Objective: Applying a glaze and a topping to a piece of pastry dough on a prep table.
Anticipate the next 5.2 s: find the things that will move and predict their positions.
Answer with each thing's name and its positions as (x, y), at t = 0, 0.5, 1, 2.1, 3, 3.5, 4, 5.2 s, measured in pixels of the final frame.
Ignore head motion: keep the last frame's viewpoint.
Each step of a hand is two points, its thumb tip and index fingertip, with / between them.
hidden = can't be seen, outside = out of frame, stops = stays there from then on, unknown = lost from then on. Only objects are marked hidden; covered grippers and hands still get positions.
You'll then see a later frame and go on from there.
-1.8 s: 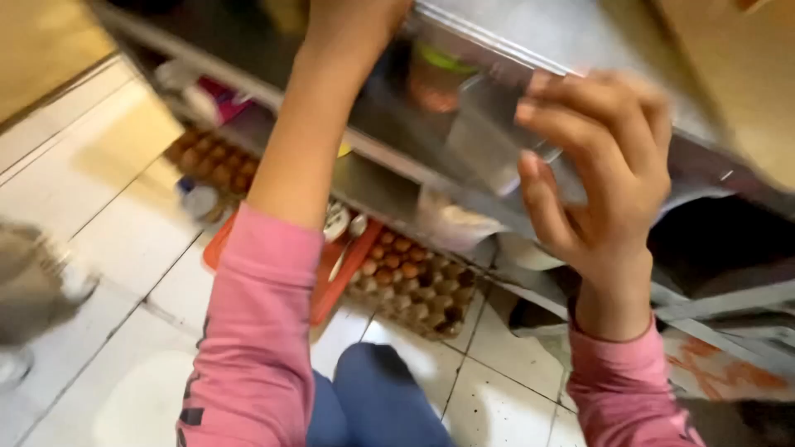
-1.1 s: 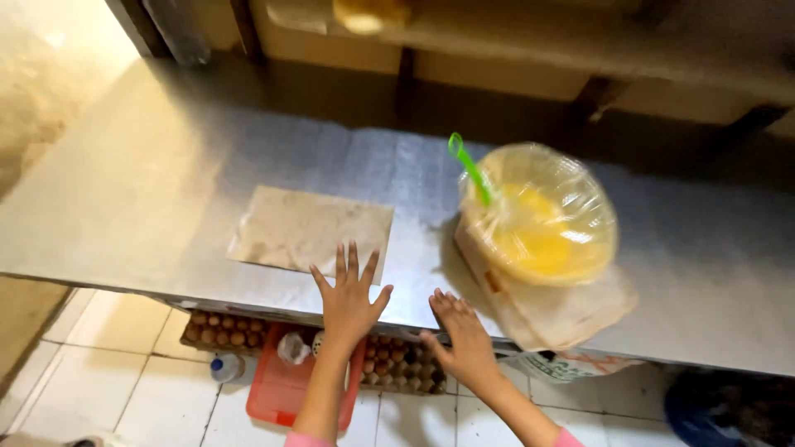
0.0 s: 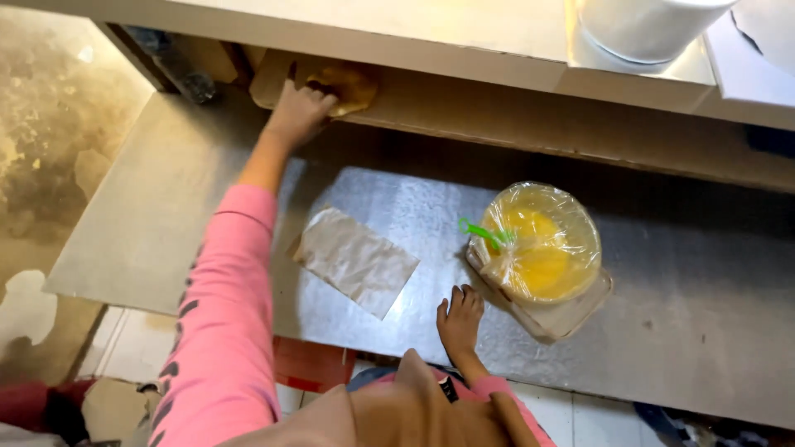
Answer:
round yellow pastry: (344, 89) (360, 191) (362, 276) (405, 310) stops
clear bowl of yellow glaze: (540, 243) (540, 243) (540, 243) (546, 268) (435, 216) (443, 221) stops
clear plastic wrap: (538, 238) (538, 238) (538, 238) (544, 267) (434, 219) (434, 231) (443, 225) (454, 241)
left hand: (324, 120)/(325, 101) (339, 156)/(343, 160) (393, 317)/(385, 287) (489, 240)/(487, 210) (422, 253)/(419, 235) (399, 237)/(400, 231) (378, 214)/(371, 205) (406, 180)/(399, 185)
right hand: (444, 301)/(454, 288) (449, 318)/(455, 301) (452, 329)/(453, 311) (580, 317)/(588, 310) (442, 253)/(443, 241) (466, 261)/(463, 252) (465, 282)/(472, 286) (482, 264)/(494, 260)

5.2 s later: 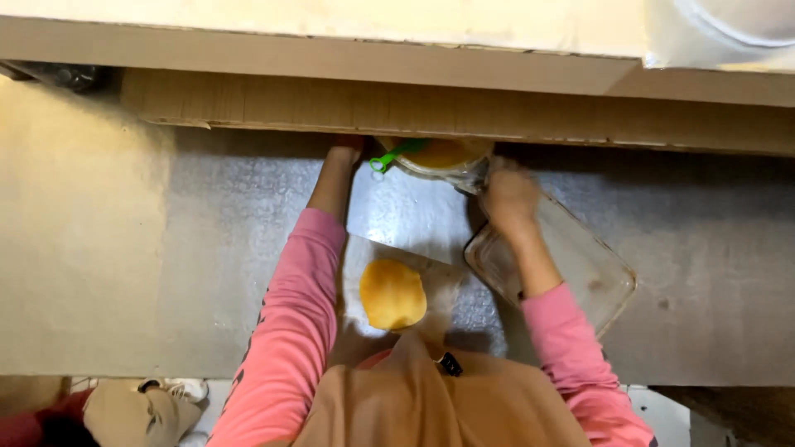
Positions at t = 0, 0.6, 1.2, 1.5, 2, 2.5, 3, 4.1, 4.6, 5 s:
round yellow pastry: (394, 294) (394, 294) (389, 282) (416, 294) (416, 290) (392, 268) (377, 235) (367, 241) (357, 240) (350, 238)
clear bowl of yellow glaze: (435, 151) (412, 160) (409, 175) stops
green spatula: (395, 154) (401, 191) (443, 158) (449, 158) (453, 170) (450, 177) (463, 164) (440, 215) (438, 240) (420, 269)
clear plastic wrap: (450, 170) (406, 158) (402, 170) stops
left hand: (385, 102)/(376, 109) (376, 175)/(362, 149) (381, 277)/(359, 257) (407, 284)/(382, 266) (413, 290)/(390, 260) (368, 254)/(378, 241) (330, 221)/(373, 209) (315, 230)/(369, 207) (304, 231)/(361, 207) (303, 232)/(350, 205)
right hand: (481, 190)/(493, 183) (372, 233)/(380, 221) (474, 177)/(472, 161) (486, 174)/(475, 163) (486, 175)/(480, 165) (482, 188)/(477, 179) (493, 188)/(489, 178) (472, 251)/(454, 235) (462, 267)/(446, 254) (450, 282)/(433, 271)

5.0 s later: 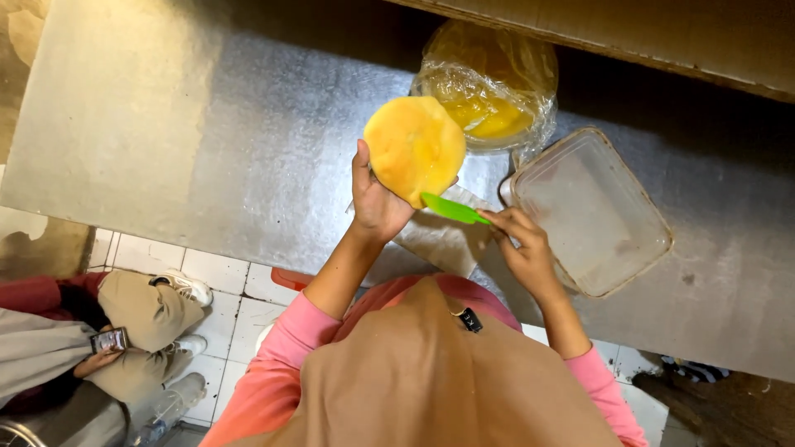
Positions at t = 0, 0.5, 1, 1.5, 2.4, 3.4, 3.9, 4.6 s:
round yellow pastry: (415, 149) (423, 150) (441, 150) (447, 159) (442, 158) (423, 171) (415, 177) (447, 174)
green spatula: (457, 210) (460, 203) (473, 190) (471, 177) (460, 208) (496, 129) (483, 129) (480, 149)
left hand: (355, 140)/(409, 120) (367, 142)/(414, 123) (380, 145)/(427, 125) (389, 145)/(437, 129) (387, 147)/(436, 135) (379, 147)/(415, 146) (368, 158)/(404, 155) (397, 144)/(444, 143)
right hand: (494, 225)/(481, 209) (498, 235)/(483, 216) (508, 230)/(494, 207) (504, 222)/(492, 195) (501, 232)/(491, 214) (531, 125)/(530, 130) (523, 140)/(512, 134) (515, 176)/(511, 164)

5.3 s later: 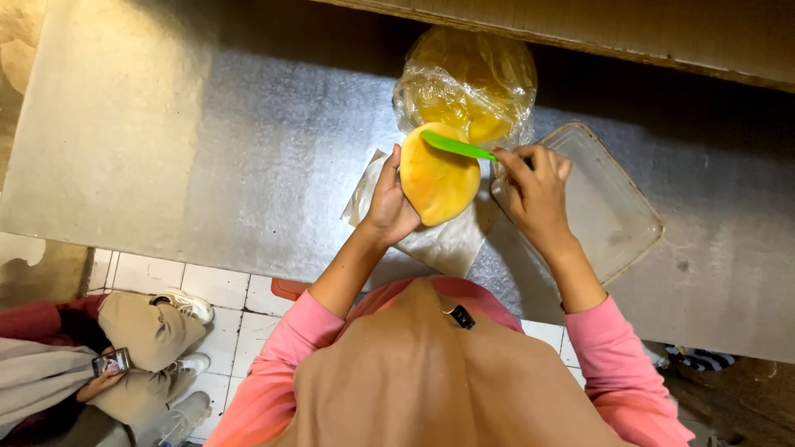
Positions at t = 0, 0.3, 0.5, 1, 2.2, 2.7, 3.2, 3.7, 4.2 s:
round yellow pastry: (440, 174) (434, 171) (428, 169) (445, 182) (418, 154) (406, 150) (412, 149) (410, 150) (418, 147)
green spatula: (460, 147) (450, 185) (456, 206) (451, 161) (485, 171) (445, 195) (480, 167) (467, 201) (452, 194)
left hand: (390, 146)/(437, 145) (385, 140)/(438, 142) (375, 138)/(428, 137) (394, 144)/(452, 151) (360, 151)/(409, 131) (368, 156)/(393, 134) (355, 155)/(392, 130) (357, 153)/(390, 129) (379, 157)/(405, 131)
right hand: (509, 172)/(492, 155) (492, 185)/(473, 178) (498, 204)/(485, 198) (500, 161)/(489, 153) (508, 198)/(510, 186) (457, 240)/(456, 230) (492, 208)/(492, 196) (476, 244)/(469, 234) (455, 240)/(453, 234)

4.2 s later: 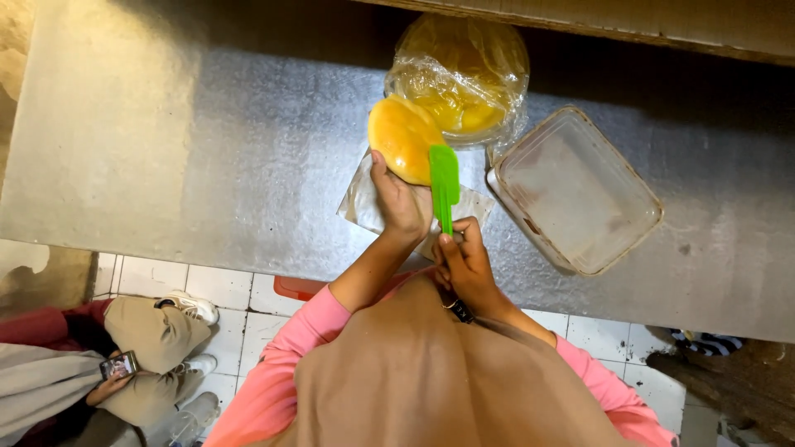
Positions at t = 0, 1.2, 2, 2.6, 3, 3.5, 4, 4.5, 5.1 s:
round yellow pastry: (407, 142) (430, 164) (440, 177) (440, 178) (433, 178) (430, 178) (434, 181) (421, 166) (420, 164)
green spatula: (445, 187) (448, 179) (450, 160) (478, 171) (505, 170) (469, 175) (478, 152) (489, 214) (472, 218)
left hand: (367, 154)/(393, 126) (377, 163)/(421, 141) (390, 178)/(431, 154) (376, 172)/(424, 148) (374, 170)/(421, 153) (366, 165)/(416, 150) (371, 165)/(419, 153) (358, 155)/(402, 143) (360, 155)/(405, 141)
right hand: (450, 234)/(448, 228) (477, 200)/(483, 191) (488, 188)/(489, 180) (503, 206)/(504, 199) (525, 204)/(523, 198) (495, 209)/(500, 201) (501, 189)/(509, 183) (514, 244)/(517, 234) (502, 251)/(496, 245)

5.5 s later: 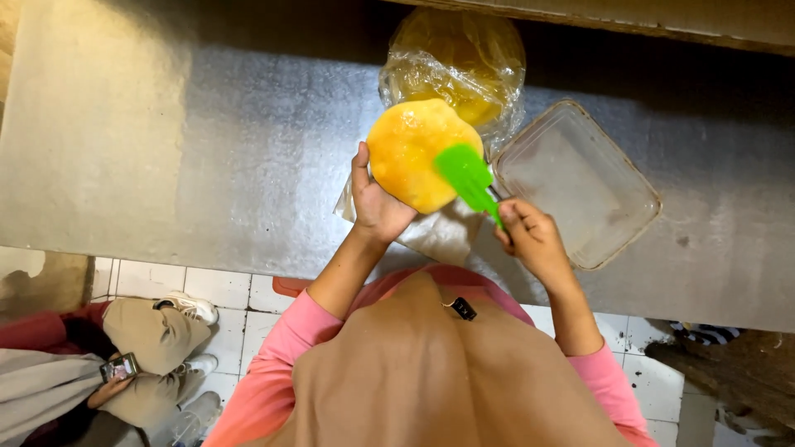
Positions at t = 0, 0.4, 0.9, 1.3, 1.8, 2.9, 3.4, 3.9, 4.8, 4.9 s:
round yellow pastry: (424, 155) (423, 157) (425, 160) (425, 169) (389, 169) (395, 163) (402, 154) (408, 151) (408, 146) (409, 144)
green spatula: (471, 181) (476, 159) (476, 156) (470, 152) (487, 130) (472, 143) (471, 166) (454, 148) (458, 166) (462, 156)
left hand: (359, 145)/(408, 131) (364, 150)/(411, 135) (366, 152)/(412, 137) (364, 158)/(409, 143) (334, 163)/(372, 147) (338, 155)/(378, 141) (346, 142)/(391, 128) (351, 140)/(397, 126) stops
right hand: (508, 207)/(494, 213) (502, 193)/(487, 202) (502, 190)/(485, 198) (501, 180)/(487, 189) (509, 156)/(511, 160) (503, 159)/(501, 162) (495, 201)/(494, 196) (477, 184)/(475, 190) (483, 196)/(483, 191) (486, 192)/(487, 188)

